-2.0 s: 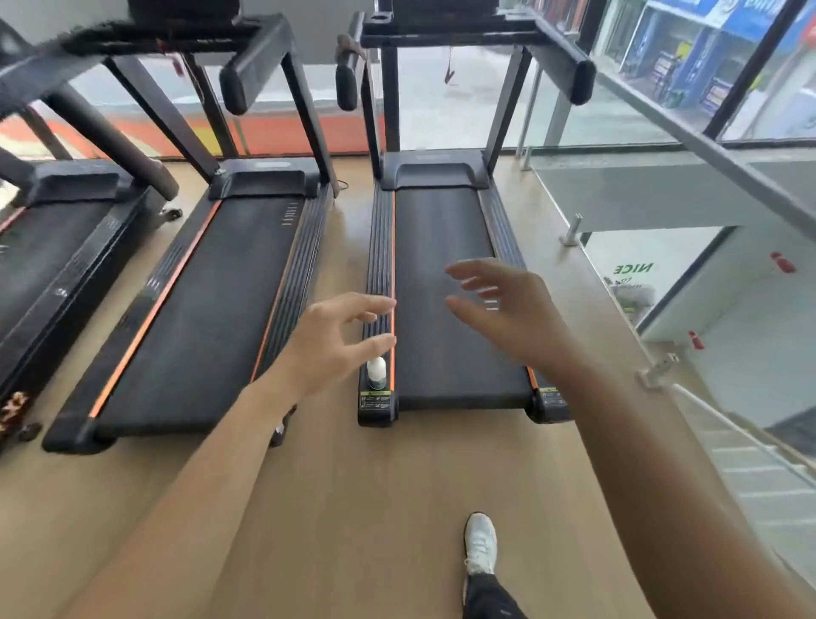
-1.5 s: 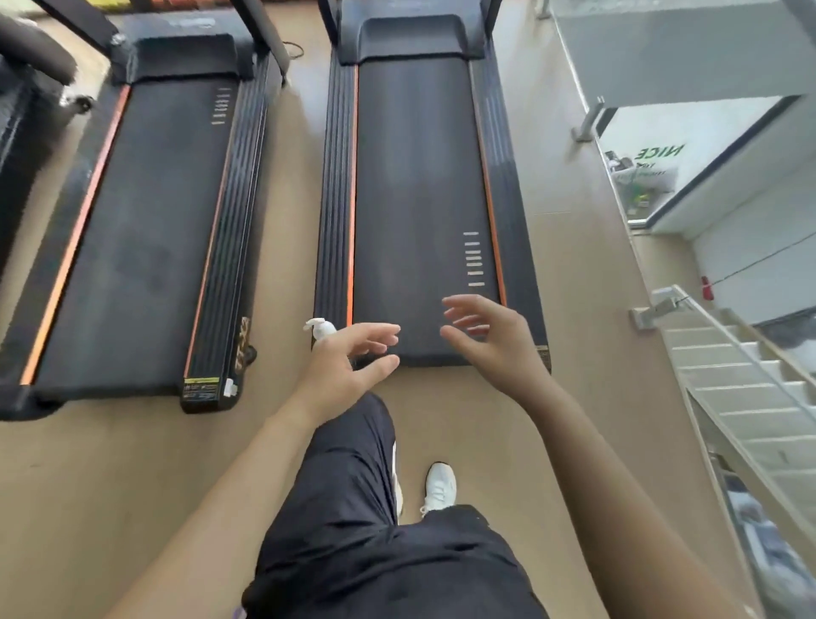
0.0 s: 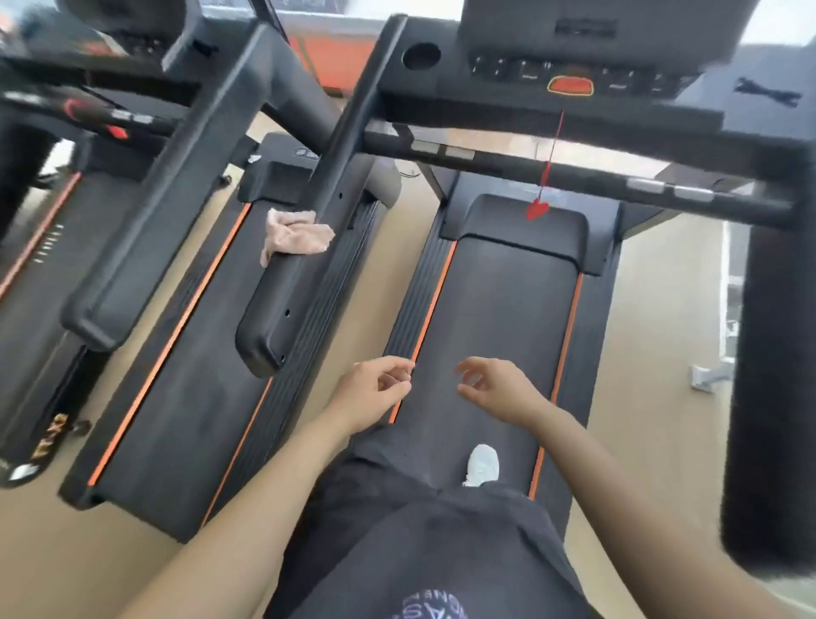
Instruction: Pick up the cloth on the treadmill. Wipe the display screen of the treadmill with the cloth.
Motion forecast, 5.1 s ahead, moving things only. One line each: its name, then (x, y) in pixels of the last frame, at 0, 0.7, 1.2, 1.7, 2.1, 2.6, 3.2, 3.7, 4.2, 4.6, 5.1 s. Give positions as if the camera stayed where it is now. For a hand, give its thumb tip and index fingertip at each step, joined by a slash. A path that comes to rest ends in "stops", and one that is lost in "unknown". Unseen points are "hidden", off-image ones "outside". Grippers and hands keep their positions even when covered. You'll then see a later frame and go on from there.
pink cleaning cloth: (294, 236) (296, 227) (324, 218) (394, 131) (497, 67) (532, 1) outside outside outside outside outside
left hand: (402, 387)/(413, 369) (279, 217)/(267, 205) (298, 193)/(300, 185) (377, 118)/(376, 114) (468, 43)/(465, 40) outside outside outside outside outside outside
right hand: (460, 388)/(458, 374) (341, 223)/(331, 216) (316, 195)/(310, 193) (385, 98)/(394, 90) (479, 17)/(480, 8) outside outside outside outside outside outside

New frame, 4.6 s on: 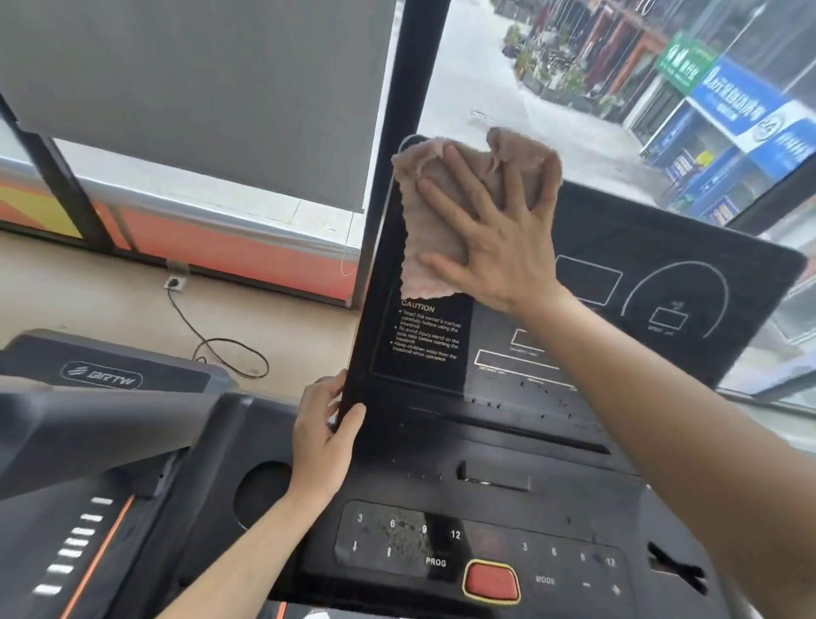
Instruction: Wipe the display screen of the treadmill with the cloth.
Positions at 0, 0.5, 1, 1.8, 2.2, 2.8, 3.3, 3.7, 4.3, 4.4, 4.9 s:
pink cleaning cloth: (465, 204) (467, 347) (526, 282) (532, 388) (587, 313) (603, 362) (619, 432) (612, 427) (752, 291) (749, 305) (656, 449)
left hand: (358, 405)/(355, 375) (369, 416)/(354, 372) (380, 433)/(350, 380) (437, 471)/(444, 422) (437, 467)/(442, 425) (437, 468)/(444, 422) (568, 484)/(596, 455) (584, 463)/(628, 438) (721, 337)/(779, 293) (718, 354)/(778, 313) (637, 485)/(675, 467)
right hand: (424, 248)/(431, 173) (432, 379)/(441, 318) (482, 302)/(507, 244) (491, 408)/(510, 364) (542, 330)/(574, 282) (560, 369)/(612, 335) (635, 476)/(640, 416) (668, 459)/(682, 422) (641, 474)/(680, 444) (639, 478)/(671, 450) (631, 536)/(651, 507)

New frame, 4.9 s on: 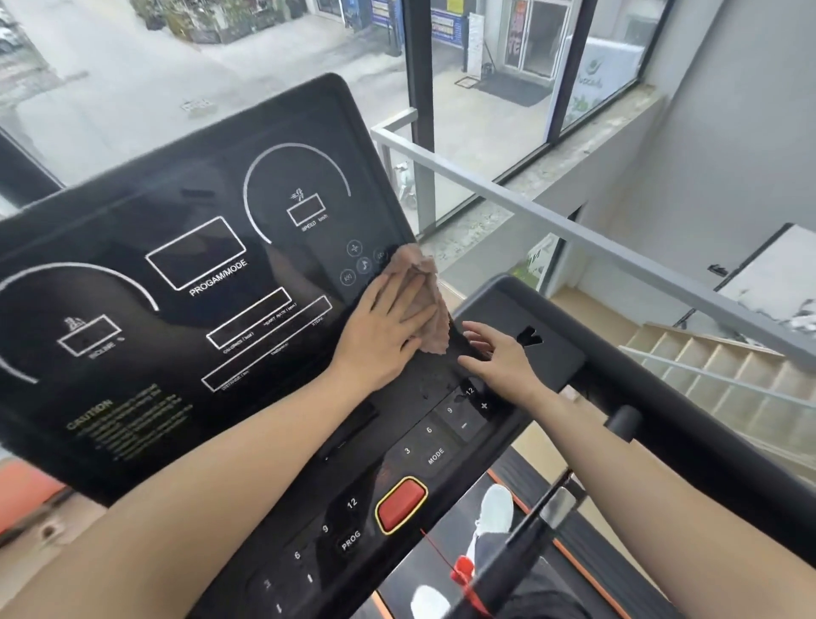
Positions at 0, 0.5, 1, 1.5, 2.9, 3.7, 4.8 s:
pink cleaning cloth: (416, 296) (396, 346) (311, 423) (250, 515) (473, 367) (494, 388) (414, 471)
left hand: (426, 333)/(438, 295) (402, 395)/(408, 347) (311, 477)/(304, 425) (281, 568)/(254, 518) (520, 420)/(491, 362) (439, 498)/(375, 462) outside
right hand: (461, 363)/(462, 329) (460, 370)/(456, 333) (453, 376)/(453, 350) (449, 377)/(454, 351) (529, 409)/(519, 379) (477, 449)/(475, 389) (391, 554)/(377, 487)

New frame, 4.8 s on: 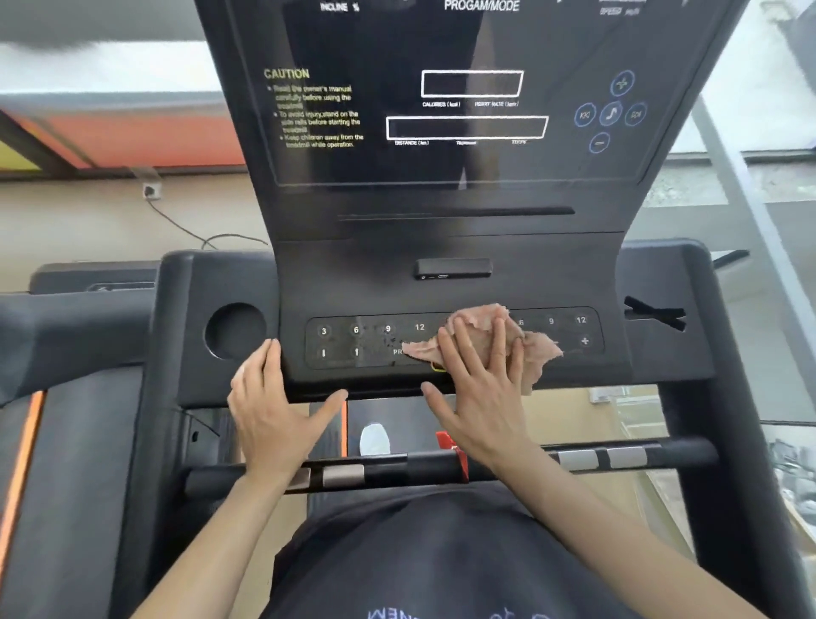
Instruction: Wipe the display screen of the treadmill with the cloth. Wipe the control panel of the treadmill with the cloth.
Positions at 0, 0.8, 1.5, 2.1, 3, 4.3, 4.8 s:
pink cleaning cloth: (490, 342) (375, 349) (555, 393) outside outside outside outside
left hand: (340, 390)/(275, 346) (289, 402)/(270, 363) (324, 442)/(293, 392) outside outside outside outside
right hand: (428, 384)/(448, 330) (339, 406)/(323, 361) (558, 404)/(548, 389) outside outside outside outside

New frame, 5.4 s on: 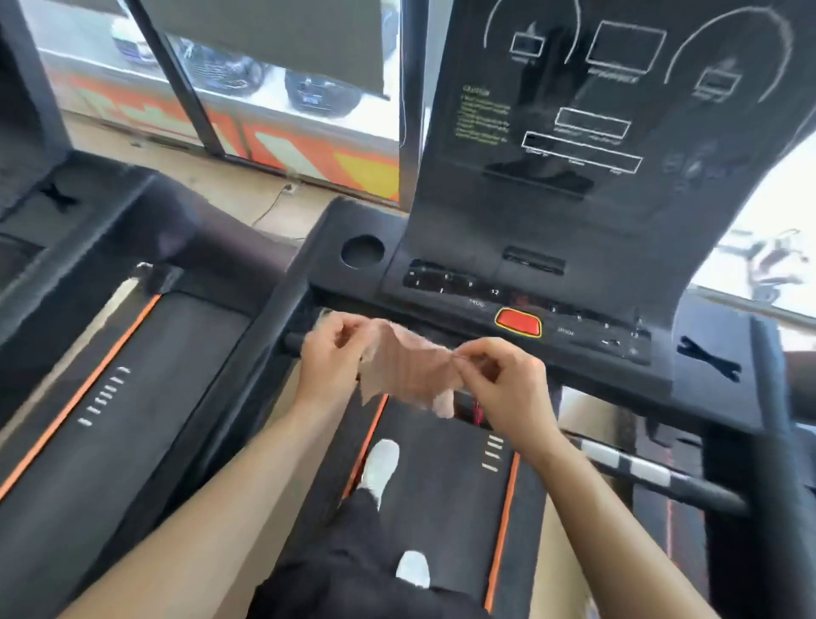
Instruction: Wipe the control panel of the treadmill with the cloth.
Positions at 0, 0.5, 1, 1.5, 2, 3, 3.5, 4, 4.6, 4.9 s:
pink cleaning cloth: (408, 366) (444, 181) (466, 153) (482, 85) (556, 36) (617, 17) (596, 166) (679, 54) (663, 202) (733, 123)
left hand: (370, 328)/(373, 331) (411, 155)/(416, 155) (420, 146)/(423, 155) (416, 163)/(423, 156) (421, 178)/(422, 159) (449, 203)/(447, 170) (507, 232)/(520, 203) (499, 240)/(518, 212) (506, 241)/(520, 214) (509, 240)/(522, 216)
right hand: (462, 365)/(455, 362) (501, 151)/(492, 142) (435, 159)/(433, 126) (444, 115)/(440, 70) (510, 56)/outside (573, 36)/outside (558, 183)/(600, 138) (637, 67)/(692, 10) (624, 201)/(683, 169) (695, 114)/(770, 76)

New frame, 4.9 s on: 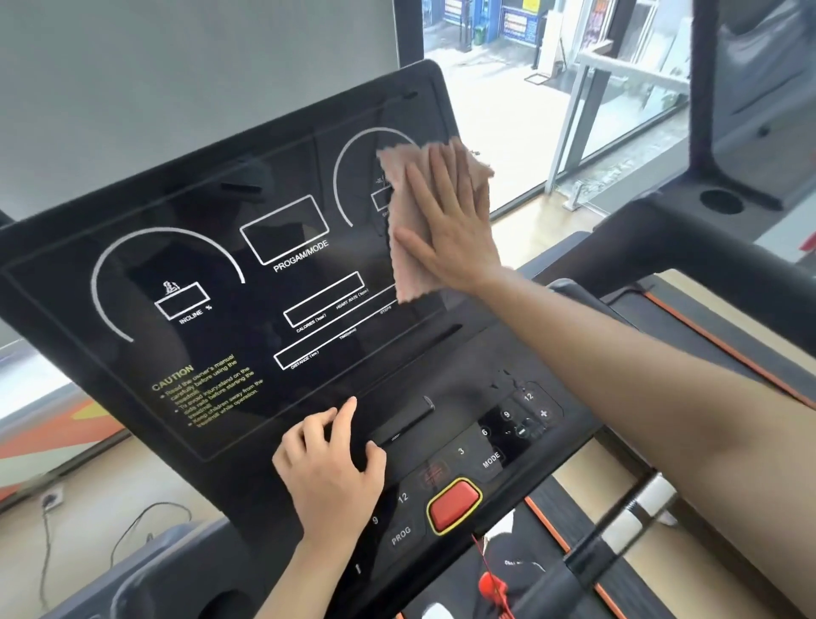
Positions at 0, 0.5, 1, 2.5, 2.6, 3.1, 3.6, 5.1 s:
pink cleaning cloth: (430, 211) (451, 223) (488, 334) (347, 429) (325, 448) (296, 535) (412, 460) (544, 407)
left hand: (365, 447)/(349, 409) (364, 442)/(347, 406) (362, 445)/(344, 406) (362, 448)/(370, 406) (340, 465)/(346, 422) (314, 556)/(304, 505) (436, 487)/(434, 439) (449, 520)/(392, 476)
right hand: (397, 225)/(417, 162) (452, 221)/(469, 172) (449, 362)/(458, 312) (484, 395)/(497, 351) (487, 397)/(498, 353) (519, 404)/(517, 384) (547, 426)/(542, 405) (550, 425)/(540, 376)

